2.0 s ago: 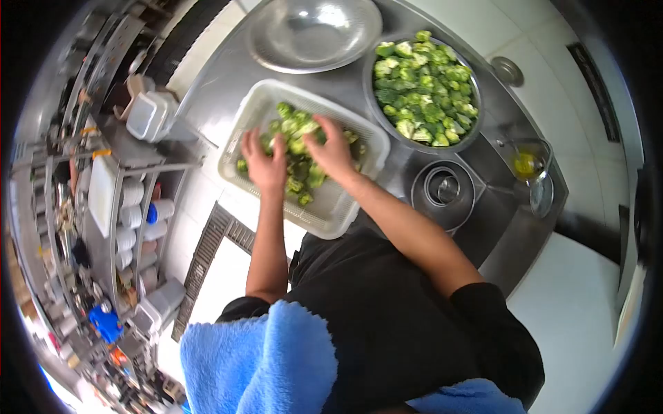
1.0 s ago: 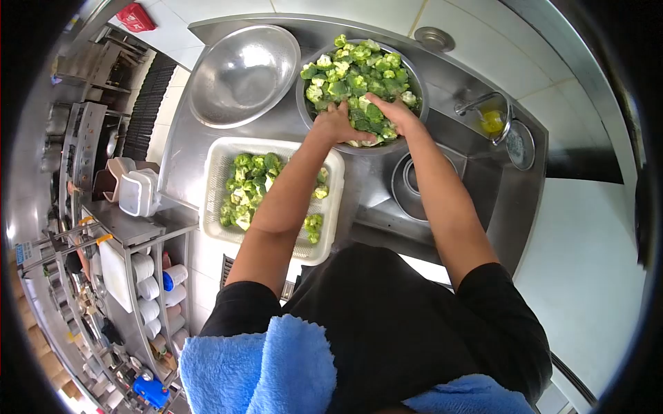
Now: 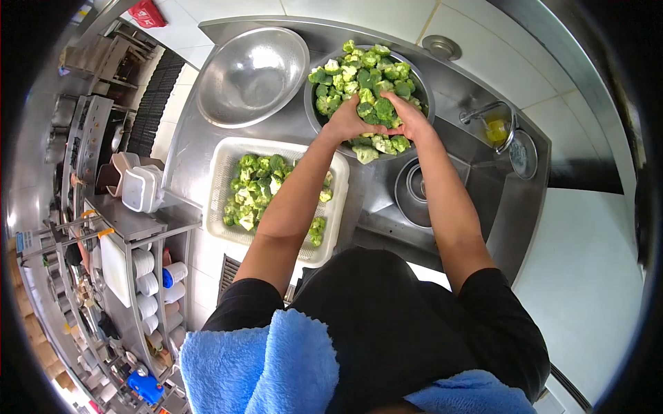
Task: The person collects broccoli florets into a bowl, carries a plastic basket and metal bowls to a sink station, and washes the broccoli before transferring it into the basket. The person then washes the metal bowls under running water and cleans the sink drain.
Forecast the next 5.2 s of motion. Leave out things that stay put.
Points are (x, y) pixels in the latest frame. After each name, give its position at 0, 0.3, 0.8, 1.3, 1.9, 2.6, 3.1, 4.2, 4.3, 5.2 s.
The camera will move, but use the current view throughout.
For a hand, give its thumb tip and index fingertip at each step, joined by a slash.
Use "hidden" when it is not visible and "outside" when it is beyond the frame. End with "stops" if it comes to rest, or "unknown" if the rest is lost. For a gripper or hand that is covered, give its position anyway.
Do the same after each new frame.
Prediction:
handful of broccoli florets: (376, 110) (379, 98) (326, 118) (262, 182) hidden hidden hidden hidden hidden hidden
handful of broccoli florets: hidden hidden hidden hidden hidden (374, 108) (380, 98) (238, 185) (239, 181) hidden
left hand: (385, 132)/(366, 101) (382, 120)/(366, 85) (336, 145)/(314, 98) (274, 202)/(236, 177) (287, 221)/(276, 202) (389, 131)/(344, 100) (388, 120)/(355, 91) (248, 200)/(215, 196) (245, 205)/(217, 198) (367, 90)/(329, 93)
right hand: (382, 91)/(382, 96) (385, 80)/(382, 84) (339, 95)/(340, 101) (303, 178)/(304, 159) (320, 196)/(320, 173) (377, 92)/(391, 99) (391, 93)/(402, 94) (245, 177)/(248, 163) (254, 170)/(256, 156) (377, 83)/(387, 92)

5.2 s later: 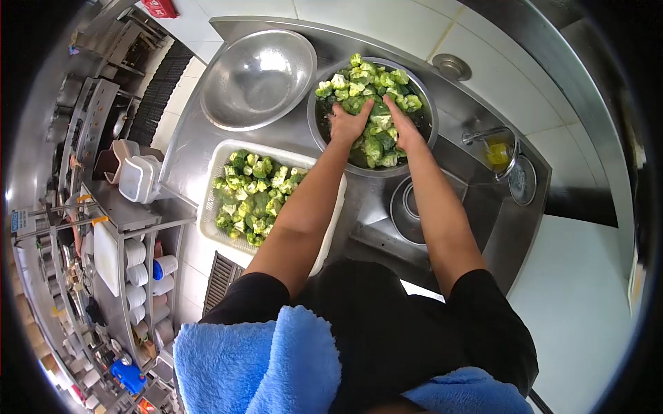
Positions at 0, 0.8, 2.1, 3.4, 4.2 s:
handful of broccoli florets: hidden hidden hidden (376, 94) (372, 113)
left hand: (372, 104)/(334, 103) (379, 87)/(354, 85) (292, 214)/(282, 196) (362, 78)/(361, 78) (355, 90)/(350, 89)
right hand: (383, 98)/(392, 107) (399, 89)/(394, 91) (363, 132)/(367, 127) (399, 94)/(391, 99) (390, 107)/(389, 105)

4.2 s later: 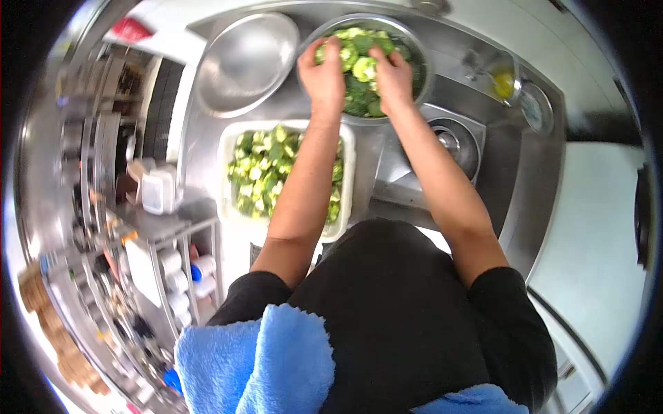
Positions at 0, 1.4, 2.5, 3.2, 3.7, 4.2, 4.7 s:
handful of broccoli florets: (356, 60) (294, 171) hidden hidden hidden hidden hidden
handful of broccoli florets: hidden hidden (375, 87) (283, 99) (241, 182) hidden hidden
left hand: (331, 41)/(328, 43) (292, 192)/(265, 182) (380, 109)/(351, 70) (294, 114)/(249, 98) (256, 201)/(225, 193) (293, 133)/(271, 115) (339, 42)/(313, 54)
right hand: (371, 49)/(371, 49) (303, 157)/(291, 136) (367, 66)/(373, 72) (270, 78)/(280, 85) (240, 167)/(237, 155) (367, 67)/(387, 48) (350, 32)/(379, 31)

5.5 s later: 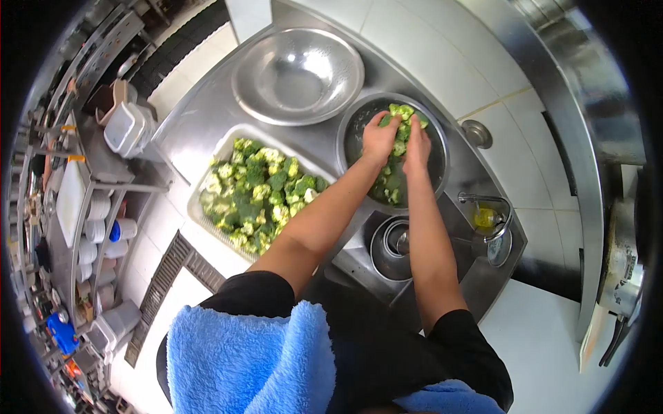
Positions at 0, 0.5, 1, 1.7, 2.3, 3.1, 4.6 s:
handful of broccoli florets: (401, 126) (281, 165) (261, 188) hidden hidden hidden hidden
handful of broccoli florets: hidden (386, 174) (386, 174) (386, 174) (404, 172) (404, 172) hidden
left hand: (398, 117)/(390, 113) (274, 162)/(268, 153) (250, 170)/(240, 148) (364, 165)/(364, 138) (406, 190)/(377, 155) (408, 192)/(392, 156) (221, 187)/(208, 172)
right hand: (418, 116)/(409, 122) (296, 159)/(293, 160) (262, 237)/(259, 211) (402, 148)/(410, 130) (399, 155)/(405, 154) (404, 155)/(402, 161) (426, 211)/(445, 212)

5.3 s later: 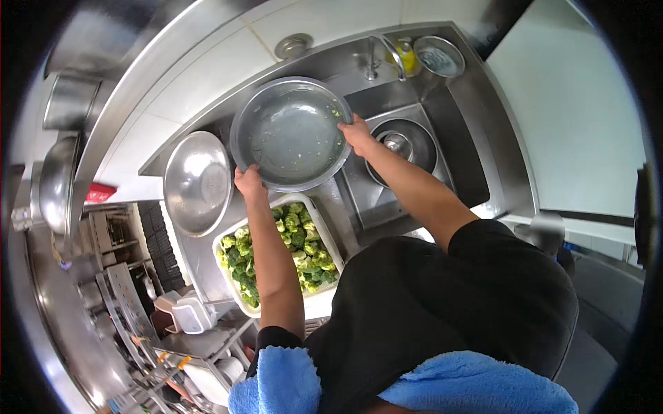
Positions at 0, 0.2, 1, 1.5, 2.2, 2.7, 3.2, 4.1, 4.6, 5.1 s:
large steel basin: (292, 134) (304, 137) (347, 155) (351, 154) (368, 146) (381, 151) (381, 148) (396, 152) (392, 147) (379, 129)
left hand: (256, 164)/(249, 158) (265, 166)/(259, 157) (307, 170)/(305, 161) (316, 166)/(318, 159) (373, 159)/(370, 158) (374, 165)/(374, 161) (342, 142)/(340, 142) (369, 132)/(355, 131) (368, 146)/(359, 146) (344, 145)/(343, 129)
right hand: (339, 124)/(340, 117) (352, 132)/(354, 123) (391, 162)/(395, 154) (390, 166)/(393, 156) (380, 166)/(380, 164) (403, 161)/(403, 159) (394, 89)/(391, 72) (392, 110)/(390, 101) (395, 109)/(398, 105) (412, 125)/(409, 128)

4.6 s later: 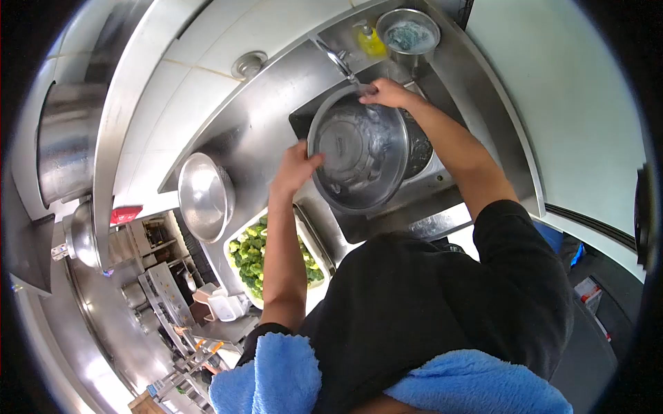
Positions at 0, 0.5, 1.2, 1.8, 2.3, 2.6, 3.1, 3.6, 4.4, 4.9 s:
large steel basin: (357, 148) (345, 129) (395, 121) (274, 152) (248, 158) (243, 160) (250, 158) (248, 171) (251, 157) (251, 157)
perforated steel bowl: (206, 198) (206, 198) (206, 198) (206, 198) (195, 214) (192, 223) (198, 215) stops
steel cup: hidden hidden (385, 149) (385, 149) (385, 149) (385, 149) (385, 149) (388, 142) (385, 126) (379, 115)
small steel bowl: hidden hidden (381, 153) (381, 153) (381, 153) (381, 153) (387, 147) (390, 142) (391, 132) (408, 116)
left hand: (323, 157)/(318, 156) (306, 156)/(302, 141) (367, 137)/(362, 131) (230, 192)/(214, 190) (218, 224)/(219, 222) (212, 222)/(198, 223) (283, 194)/(284, 185) (282, 209)/(281, 195) (362, 148)/(345, 129) (382, 118)/(384, 118)
right hand: (362, 104)/(369, 97) (387, 116)/(390, 117) (464, 134)/(450, 104) (337, 125)/(340, 108) (285, 148)/(292, 147) (312, 154)/(317, 151) (392, 148)/(410, 142) (401, 143)/(403, 142) (404, 133)/(408, 125) (419, 117)/(421, 98)

